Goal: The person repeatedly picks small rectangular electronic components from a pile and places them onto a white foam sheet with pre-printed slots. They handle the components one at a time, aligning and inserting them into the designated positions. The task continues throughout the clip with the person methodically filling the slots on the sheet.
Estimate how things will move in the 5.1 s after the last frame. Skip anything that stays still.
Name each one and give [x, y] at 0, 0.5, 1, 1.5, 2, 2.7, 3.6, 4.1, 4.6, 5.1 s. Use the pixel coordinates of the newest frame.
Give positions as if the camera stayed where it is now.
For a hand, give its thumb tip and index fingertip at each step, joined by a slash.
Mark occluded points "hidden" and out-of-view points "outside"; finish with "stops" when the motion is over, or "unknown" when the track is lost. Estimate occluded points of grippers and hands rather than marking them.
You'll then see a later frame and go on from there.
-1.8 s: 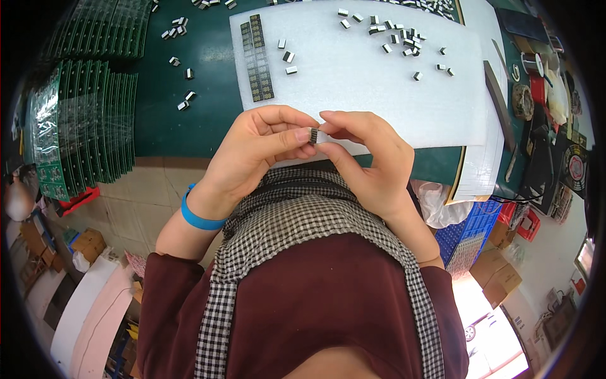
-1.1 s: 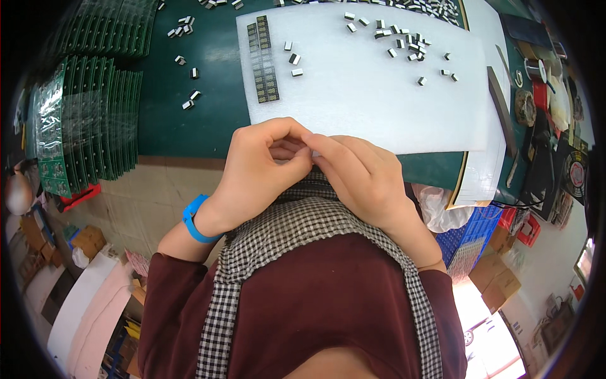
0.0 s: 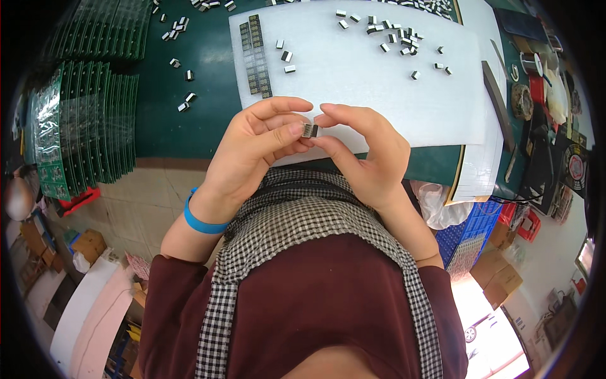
black foam pad strip: hidden hidden hidden [447, 182] [450, 184] [453, 183] [452, 183] [449, 182] [450, 182] [457, 204]
left hand: [297, 126]/[306, 108] [299, 128]/[304, 111] [279, 52]/[288, 11] [456, 182]/[470, 185] stops
right hand: [319, 136]/[323, 106] [315, 144]/[313, 129] [466, 212]/[456, 206] [459, 194]/[449, 182] [468, 195]/[464, 177] [465, 189]/[455, 180] [462, 189]/[452, 175] [462, 193]/[459, 175] [461, 191]/[458, 172] [469, 210]/[464, 199]

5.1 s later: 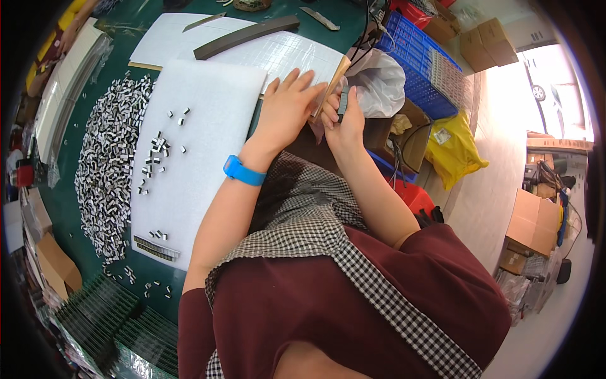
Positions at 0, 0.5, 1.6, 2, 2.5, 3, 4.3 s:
black foam pad strip: [343, 102] [255, 104] [169, 186] [180, 179] [201, 219] [202, 214] [207, 248]
small rectangular electronic component: hidden hidden [174, 257] [174, 257] hidden hidden [200, 255]
left hand: [311, 100]/[322, 84] [257, 147]/[247, 134] [194, 211]/[181, 210] [195, 231]/[185, 229] [196, 258]/[182, 247] [188, 261]/[182, 256] [203, 255]/[201, 245]
right hand: [355, 88]/[339, 93] [269, 68]/[245, 92] [153, 163]/[161, 173] [160, 157]/[166, 175] [180, 217]/[190, 218] [184, 213]/[191, 215] [214, 247]/[203, 244]

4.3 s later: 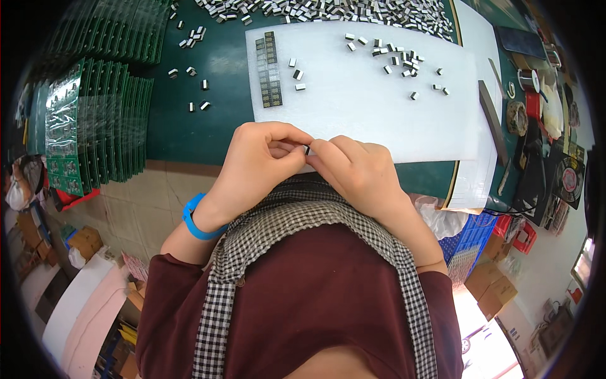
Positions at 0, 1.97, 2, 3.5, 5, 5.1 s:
black foam pad strip: [312, 152] hidden hidden [347, 144] stops
small rectangular electronic component: [267, 104] [314, 134] [314, 134] hidden hidden hidden
small rectangular electronic component: [276, 102] [276, 102] [276, 102] hidden [322, 140] [322, 138]
left hand: [300, 150]/[309, 140] [305, 131]/[309, 127] [305, 131]/[308, 128] [271, 121]/[282, 96] [311, 136]/[321, 131] [311, 134]/[320, 129]
right hand: [315, 160]/[317, 147] [324, 143]/[328, 130] [325, 143]/[328, 130] [334, 129]/[334, 122] [324, 150]/[330, 131] [325, 148]/[331, 132]

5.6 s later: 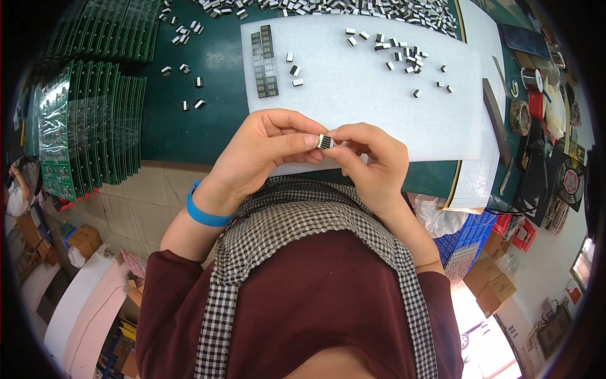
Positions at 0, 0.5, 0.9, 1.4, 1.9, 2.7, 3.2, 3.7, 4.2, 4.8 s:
black foam pad strip: [348, 149] [345, 155] [357, 147] [347, 149] [348, 149] [362, 141] [358, 139] [356, 146] [346, 156] [356, 141]
small rectangular electronic component: [262, 95] [262, 95] [262, 95] [262, 95] [262, 95] [262, 91] [261, 89] [318, 127] [310, 140] hidden
left hand: [312, 137]/[325, 131] [306, 139]/[313, 129] [321, 138]/[332, 113] [316, 139]/[324, 122] [315, 132]/[324, 121] [254, 109]/[264, 90] [259, 100]/[259, 80] [306, 126]/[316, 118] [303, 140]/[316, 131] [263, 108]/[273, 93]
right hand: [325, 151]/[331, 134] [320, 151]/[327, 137] [352, 115]/[335, 104] [338, 136]/[328, 132] [339, 131]/[327, 127] [351, 118]/[340, 112] [345, 126]/[343, 115] [332, 134]/[336, 120] [323, 146]/[321, 133] [344, 122]/[342, 116]

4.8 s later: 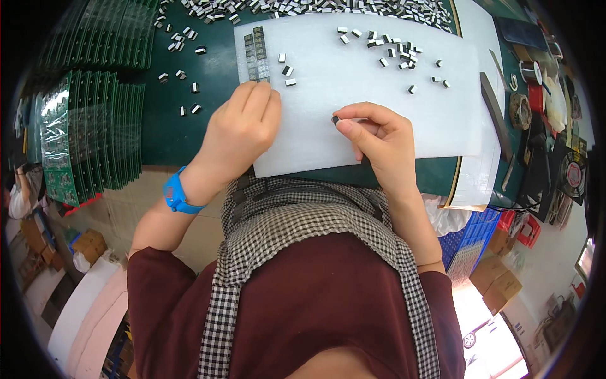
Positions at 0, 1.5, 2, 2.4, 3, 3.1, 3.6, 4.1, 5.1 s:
black foam pad strip: [351, 140] hidden [361, 125] [364, 124] hidden hidden hidden hidden hidden
small rectangular electronic component: hidden hidden hidden hidden [327, 120] [343, 128] [347, 128] [349, 135] [307, 140]
left hand: [259, 111]/[268, 95] [297, 144]/[300, 135] [254, 104]/[256, 89] [253, 110]/[259, 92] [307, 120]/[313, 110] [315, 120]/[323, 110] [327, 118]/[332, 100] [330, 127]/[336, 104] [300, 133]/[309, 106]
right hand: [339, 122]/[337, 116] [305, 153]/[305, 137] [352, 106]/[342, 101] [357, 103]/[345, 95] [334, 127]/[334, 112] [339, 132]/[337, 116] [344, 136]/[348, 121] [346, 143]/[350, 127] [311, 140]/[308, 127]

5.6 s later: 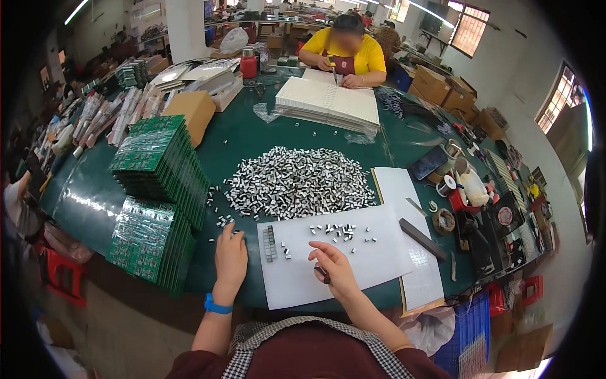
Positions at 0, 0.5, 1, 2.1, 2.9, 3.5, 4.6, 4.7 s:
black foam pad strip: [323, 274] [323, 266] [326, 257] [317, 268] [315, 269] [331, 274] [306, 277] [301, 277]
left hand: [241, 242]/[241, 234] [328, 279]/[323, 246] [326, 270]/[325, 242] [308, 272]/[307, 264] [310, 269]/[311, 264] [328, 274]/[330, 269] [304, 277]/[305, 273] [300, 277]/[301, 273]
right hand: [317, 253]/[310, 245] [325, 245]/[321, 233] [340, 239]/[326, 230] [322, 269]/[318, 257] [324, 264]/[317, 254] [335, 274]/[328, 265] [309, 280]/[302, 276] [305, 279]/[298, 276]

